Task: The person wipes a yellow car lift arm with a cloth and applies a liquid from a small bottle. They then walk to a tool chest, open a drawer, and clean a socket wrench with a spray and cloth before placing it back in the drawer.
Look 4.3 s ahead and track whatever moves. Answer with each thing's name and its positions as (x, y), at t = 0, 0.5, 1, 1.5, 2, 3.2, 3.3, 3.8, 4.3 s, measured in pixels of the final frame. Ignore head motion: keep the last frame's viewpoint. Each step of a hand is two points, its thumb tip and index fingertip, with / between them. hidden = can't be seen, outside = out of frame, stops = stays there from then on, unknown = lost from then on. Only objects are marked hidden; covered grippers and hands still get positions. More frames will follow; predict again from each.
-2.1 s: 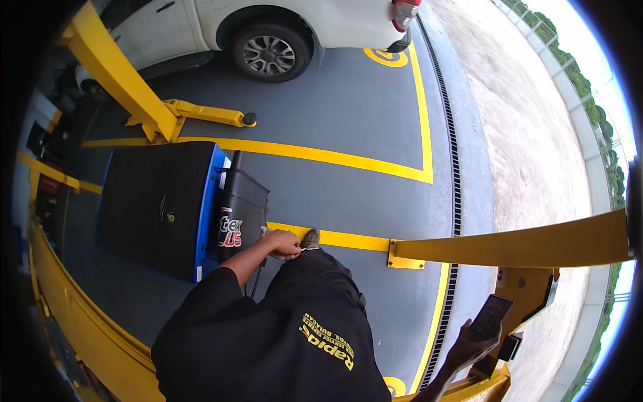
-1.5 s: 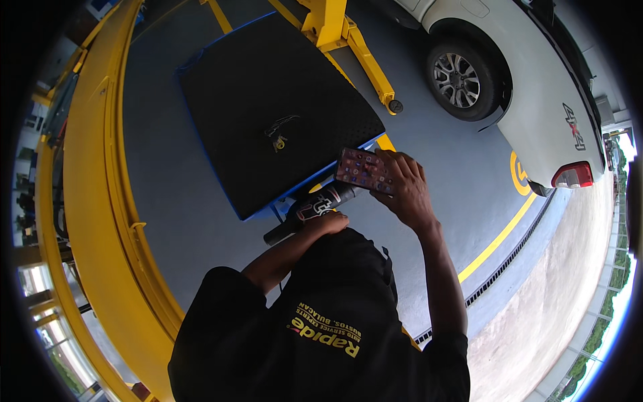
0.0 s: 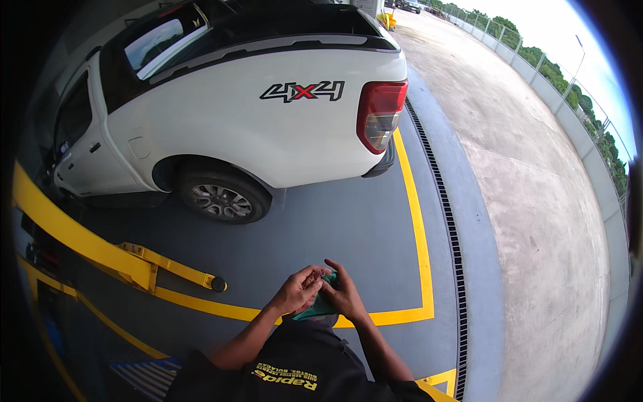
light green and pink rag bundle: (321, 299) (464, 216) (469, 118) (440, 77) (452, 82) (427, 42) (425, 41) (412, 31) (409, 24)
left hand: (320, 283)/(326, 271) (445, 180)/(445, 185) (467, 112)/(466, 121) (431, 72)/(438, 75) (454, 79)/(452, 84) (430, 37)/(427, 43) (427, 37)/(425, 41) (414, 31)/(413, 32) (405, 21)/(411, 24)
right hand: (320, 280)/(326, 262) (471, 219)/(461, 213) (477, 116)/(470, 121) (438, 81)/(434, 76) (453, 81)/(451, 81) (430, 40)/(425, 45) (427, 42)/(424, 46) (413, 29)/(412, 29) (408, 24)/(407, 24)

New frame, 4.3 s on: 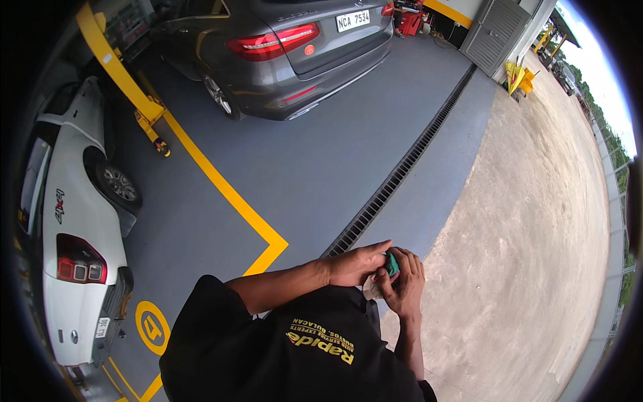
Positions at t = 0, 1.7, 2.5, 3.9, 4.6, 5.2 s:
light green and pink rag bundle: (388, 266) (283, 138) (253, 270) (135, 176) (131, 133) (145, 142)
left hand: (387, 239)/(401, 274) (266, 129)/(271, 124) (240, 265)/(245, 271) (134, 171)/(137, 174) (130, 130)/(132, 133) (150, 135)/(151, 138)
right hand: (381, 269)/(392, 249) (303, 118)/(299, 116) (182, 159)/(182, 159) (156, 113)/(158, 113) (156, 116)/(155, 119) (166, 134)/(166, 136)

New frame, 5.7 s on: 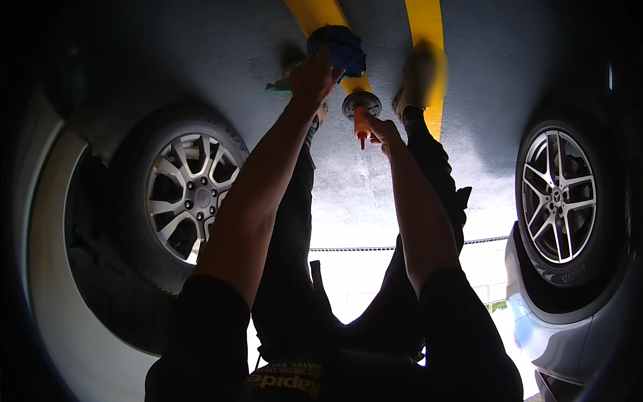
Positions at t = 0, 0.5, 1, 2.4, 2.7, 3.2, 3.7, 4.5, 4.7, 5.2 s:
light green and pink rag bundle: (286, 87) (332, 102) hidden hidden hidden hidden hidden hidden hidden hidden
blue, black and dark green rag: (338, 49) (360, 65) hidden hidden hidden hidden hidden hidden hidden hidden
small amber squeeze bottle with red nozzle: (362, 124) (379, 131) (545, 245) hidden hidden hidden hidden hidden hidden hidden
left hand: (343, 67)/(324, 47) (349, 66)/(353, 66) unknown
right hand: (359, 113)/(364, 127) (382, 125)/(379, 136) (560, 246)/(540, 237) unknown

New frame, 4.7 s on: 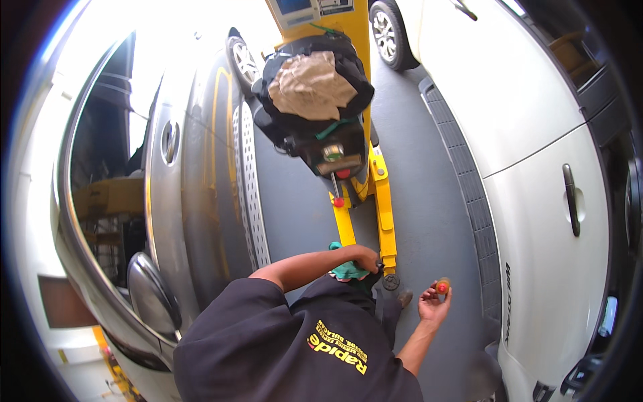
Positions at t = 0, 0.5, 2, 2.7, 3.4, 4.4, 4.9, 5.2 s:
light green and pink rag bundle: (348, 268) (326, 377) (385, 263) (382, 261) (372, 253) (377, 270) stops
blue, black and dark green rag: (373, 273) (346, 374) (399, 254) (406, 259) (407, 252) (392, 263) (396, 263) (401, 248)
small amber squeeze bottle with red nozzle: (442, 287) (441, 312) (424, 248) stops
left hand: (377, 275)/(368, 268) (351, 370)/(354, 367) (392, 251)/(391, 255) (382, 246)/(386, 252) (369, 239)/(374, 242) (388, 258)/(384, 259) (389, 265)/(387, 266) (389, 264)/(388, 266)
right hand: (452, 287)/(438, 282) (447, 304)/(435, 308) (433, 247)/(426, 248) (414, 253)/(405, 250) (420, 246)/(411, 242) (400, 267)/(393, 264) (405, 256)/(403, 253) (397, 253)/(398, 248)

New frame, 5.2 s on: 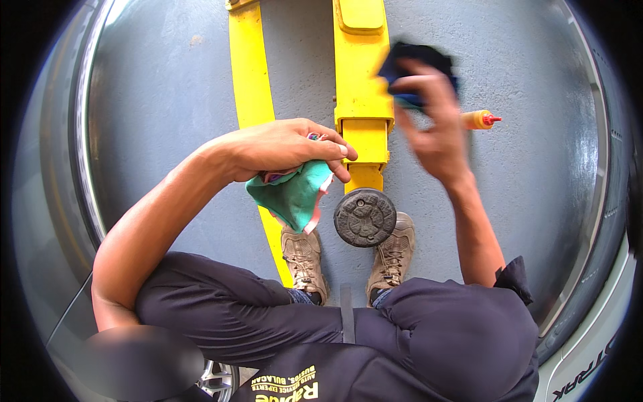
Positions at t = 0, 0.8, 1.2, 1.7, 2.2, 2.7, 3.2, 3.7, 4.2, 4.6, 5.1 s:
light green and pink rag bundle: (293, 193) (305, 196) (298, 193) (292, 181) (268, 163) (293, 187) stops
blue, black and dark green rag: (417, 73) (351, 98) (353, 102) (368, 91) (426, 194) stops
small amber squeeze bottle with red nozzle: (478, 121) (478, 121) (478, 121) (478, 121) (478, 121) (448, 133) (392, 175) (384, 168) (373, 182) (346, 179) (358, 173)
left hand: (350, 150)/(352, 158) (356, 153)/(358, 160) (347, 146)/(350, 158) (324, 145)/(336, 152) (273, 161)/(278, 153) (316, 169)/(320, 172) stops
right hand: (391, 111)/(395, 89) (342, 103)/(333, 85) (338, 109)/(335, 90) (352, 109)/(357, 82) (456, 152)/(468, 149) (438, 131)/(448, 122) (384, 159)/(383, 168) (382, 141)/(373, 160) (365, 160)/(364, 175) (332, 162)/(347, 178) (345, 149)/(345, 159)

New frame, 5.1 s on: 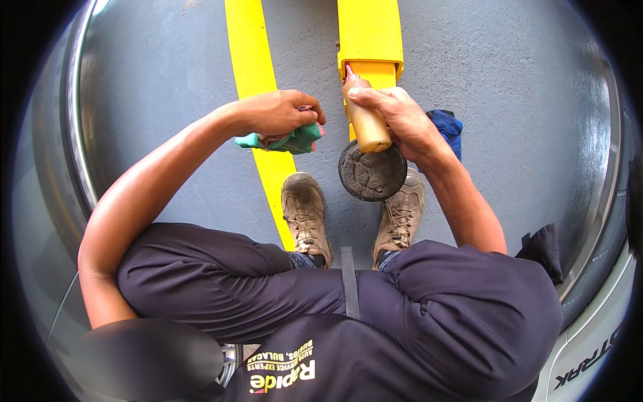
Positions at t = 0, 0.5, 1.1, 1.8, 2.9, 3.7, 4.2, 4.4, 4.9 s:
light green and pink rag bundle: (288, 139) (288, 141) (287, 114) (276, 112) (276, 125) (283, 118) (302, 90) (303, 82) (304, 88)
blue, black and dark green rag: (441, 138) (441, 138) (434, 142) (363, 7) (372, 37) outside outside (356, 15) (371, 37)
small amber squeeze bottle with red nozzle: (366, 114) (378, 122) (339, 66) (296, 52) (290, 61) (293, 53) (295, 24) (289, 21) (292, 26)
left hand: (316, 117)/(319, 122) (321, 120)/(320, 122) (333, 99)/(331, 77) (310, 68)/(301, 76) (309, 80)/(302, 89) (311, 74)/(302, 82) (308, 47)/(302, 58) (306, 41)/(298, 50) (302, 41)/(297, 52)
right hand: (351, 91)/(350, 106) (363, 113)/(364, 113) (423, 130)/(431, 107) (350, 15)/outside (359, 57)/(357, 27) outside outside (338, 46)/(322, 16) (367, 52)/(363, 21)

